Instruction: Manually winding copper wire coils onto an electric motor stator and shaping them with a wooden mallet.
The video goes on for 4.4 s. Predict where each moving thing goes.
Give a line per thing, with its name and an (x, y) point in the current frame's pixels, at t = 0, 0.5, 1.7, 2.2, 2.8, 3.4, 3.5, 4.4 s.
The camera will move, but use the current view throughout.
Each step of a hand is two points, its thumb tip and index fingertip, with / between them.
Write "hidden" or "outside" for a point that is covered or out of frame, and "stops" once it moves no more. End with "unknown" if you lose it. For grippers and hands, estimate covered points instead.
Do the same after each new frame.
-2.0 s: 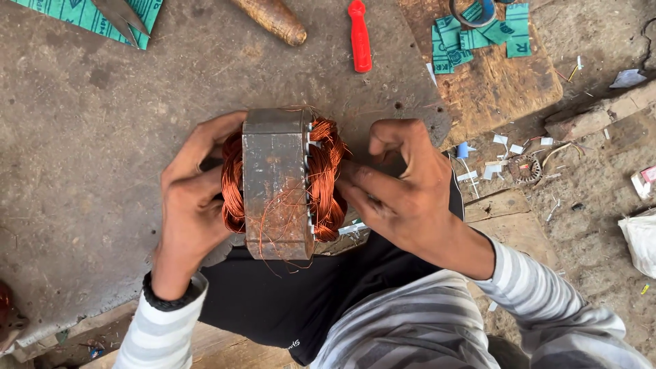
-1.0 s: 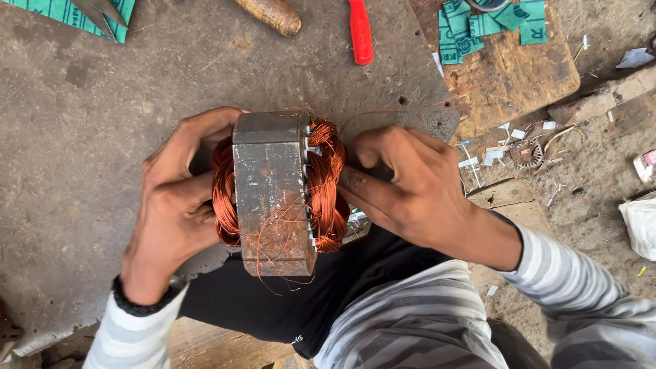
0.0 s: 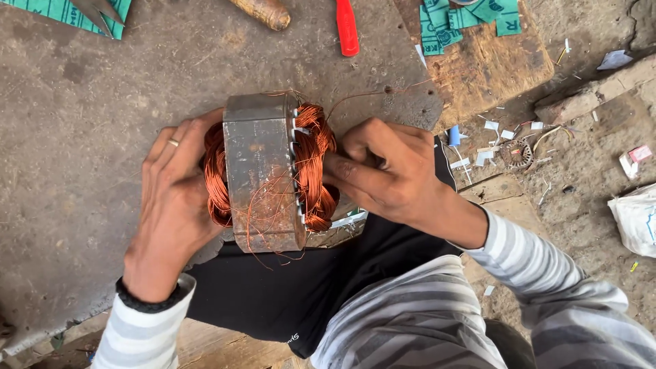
steel motor stator with copper windings: (266, 172) (262, 175) (266, 182) (267, 187) (262, 185) (265, 184) (266, 186) (262, 165)
red-handled screwdriver: (344, 5) (344, 5) (344, 5) (344, 5) (344, 5) (344, 5) (344, 5) (576, 46)
left hand: (256, 188)/(237, 151) (263, 195)/(244, 158) (259, 185)/(252, 163) (259, 189)/(246, 172) (258, 188)/(244, 168) (257, 193)/(245, 169) (264, 197)/(250, 177) (253, 209)/(232, 159)
right hand: (323, 177)/(329, 159) (325, 174)/(323, 156) (329, 183)/(327, 168) (338, 181)/(331, 164) (334, 179)/(328, 164) (337, 183)/(331, 166) (336, 183)/(330, 166) (607, 25)/(582, 27)

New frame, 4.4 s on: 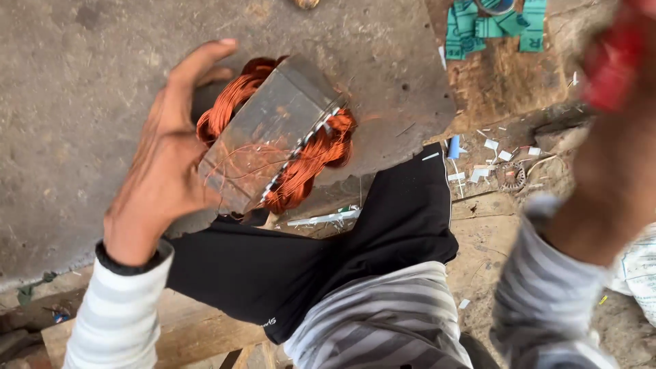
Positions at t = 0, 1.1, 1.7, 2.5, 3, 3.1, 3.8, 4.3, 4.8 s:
steel motor stator with copper windings: (275, 135) (289, 133) (281, 123) (285, 127) stops
red-handled screwdriver: (615, 56) (348, 191) (395, 79) (387, 44) stops
left hand: (258, 180)/(245, 124) (280, 208)/(271, 128) (291, 191)/(261, 114) (286, 188)/(261, 119) (286, 187)/(259, 110) (288, 188)/(260, 107) (289, 189)/(263, 106) (291, 188)/(264, 102) (288, 189)/(259, 102)
right hand: (646, 42)/(620, 41) (384, 226)/(347, 181) (404, 115)/(413, 103) (344, 169)/(338, 150) (452, 270)/(439, 213) (432, 259)/(436, 216) (341, 167)/(337, 157) (340, 161)/(340, 157) (338, 163)/(337, 152)

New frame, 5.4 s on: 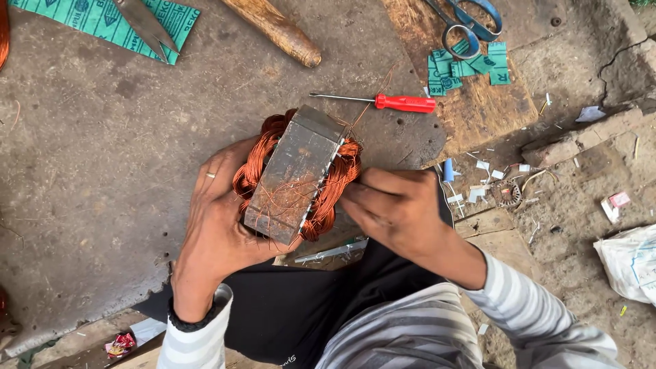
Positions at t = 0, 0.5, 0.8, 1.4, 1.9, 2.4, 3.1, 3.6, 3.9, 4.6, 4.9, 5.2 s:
steel motor stator with copper windings: (296, 174) (293, 173) (299, 173) (291, 165) (299, 166) (295, 173) (274, 157) (299, 160) (286, 169) (299, 153) (304, 149) (307, 154)
left hand: (304, 227)/(279, 152) (300, 229)/(279, 168) (315, 253)/(280, 170) (270, 202)/(160, 95) (320, 160)/(246, 95) (334, 178)/(250, 115) (277, 125)/(268, 121) (332, 162)/(280, 123) (328, 160)/(275, 110) (336, 141)/(307, 111) (341, 124)/(302, 115) (345, 139)/(298, 106)
right hand: (345, 202)/(344, 193) (345, 200)/(345, 192) (356, 205)/(344, 194) (367, 233)/(352, 222) (342, 228)/(316, 210) (327, 248)/(314, 223) (307, 220)/(300, 202) (374, 196)/(336, 202) (384, 203)/(348, 212) (370, 203)/(329, 199) (320, 215)/(307, 207) (327, 223)/(318, 205)

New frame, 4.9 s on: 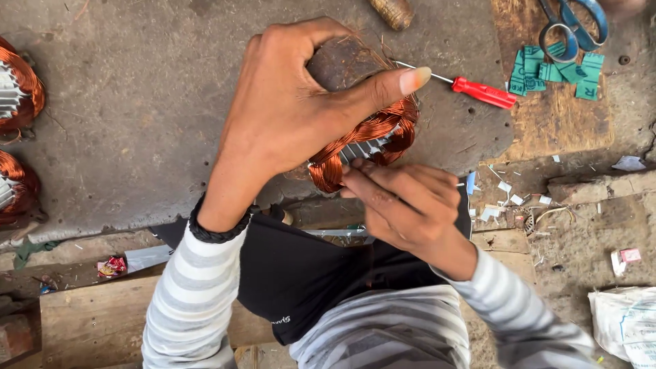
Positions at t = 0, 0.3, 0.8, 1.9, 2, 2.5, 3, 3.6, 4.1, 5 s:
steel motor stator with copper windings: (361, 113) (364, 118) (372, 127) (331, 113) (345, 115) (354, 118) (360, 124) (342, 113) (359, 127) (333, 119)
left hand: (417, 93)/(369, 77) (421, 107)/(372, 65) (432, 127)/(381, 63) (362, 74)/(343, 58) (382, 86)/(351, 66) (406, 101)/(356, 57) (424, 128)/(374, 60) (379, 65)/(349, 78) (413, 119)/(372, 69) (362, 65)/(352, 58)
right hand: (350, 187)/(344, 174) (356, 196)/(355, 175) (393, 190)/(375, 181) (361, 176)/(338, 169) (371, 181)/(352, 173) (370, 193)/(358, 182) (376, 202)/(357, 182) (361, 179)/(341, 172) (397, 190)/(359, 181) (348, 191)/(334, 170)

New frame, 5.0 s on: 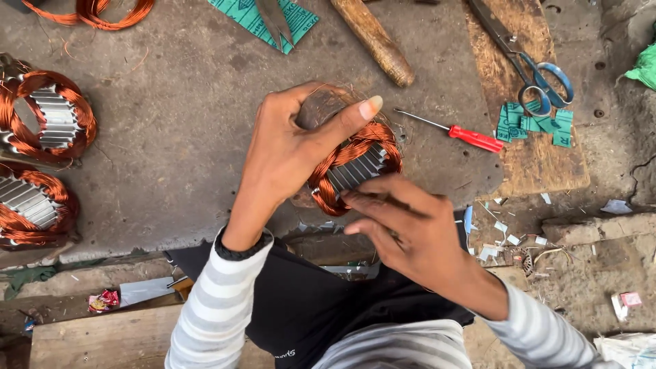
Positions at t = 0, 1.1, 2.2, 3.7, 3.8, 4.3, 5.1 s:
steel motor stator with copper windings: (348, 154) (367, 169) (366, 168) (338, 192) (333, 193) (308, 196) (309, 194)
left hand: (374, 112)/(363, 108) (418, 167)/(377, 116) (408, 167)/(375, 113) (368, 170)/(336, 119) (358, 159)/(337, 127) (279, 155)/(292, 139) (295, 155)/(305, 137)
right hand: (358, 217)/(348, 197) (406, 227)/(368, 214) (406, 226)/(363, 214) (314, 270)/(345, 246) (307, 286)/(328, 252) (343, 223)/(342, 204) (341, 228)/(325, 229)

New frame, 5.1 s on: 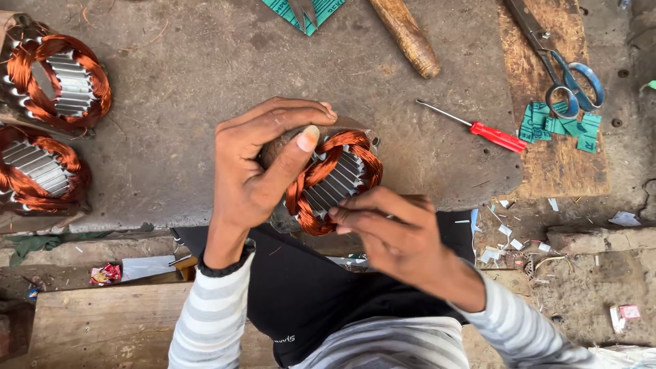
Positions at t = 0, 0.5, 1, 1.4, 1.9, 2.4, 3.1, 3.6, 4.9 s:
steel motor stator with copper windings: (324, 176) (328, 175) (333, 182) (344, 189) (347, 191) (345, 192) (364, 183) (352, 173) (357, 172)
left hand: (315, 133)/(326, 116) (317, 135)/(327, 120) (331, 148)/(342, 132) (356, 164)/(364, 145) (362, 177)/(373, 153) (374, 197)/(280, 95) (390, 184)/(362, 75) (354, 141)/(357, 98) (374, 152)/(361, 111)
right hand: (352, 214)/(336, 214) (372, 219)/(358, 211) (374, 182)/(375, 135) (383, 176)/(391, 151) (382, 190)/(376, 140) (377, 204)/(374, 155) (407, 195)/(414, 156) (355, 233)/(352, 210) (463, 189)/(457, 137)

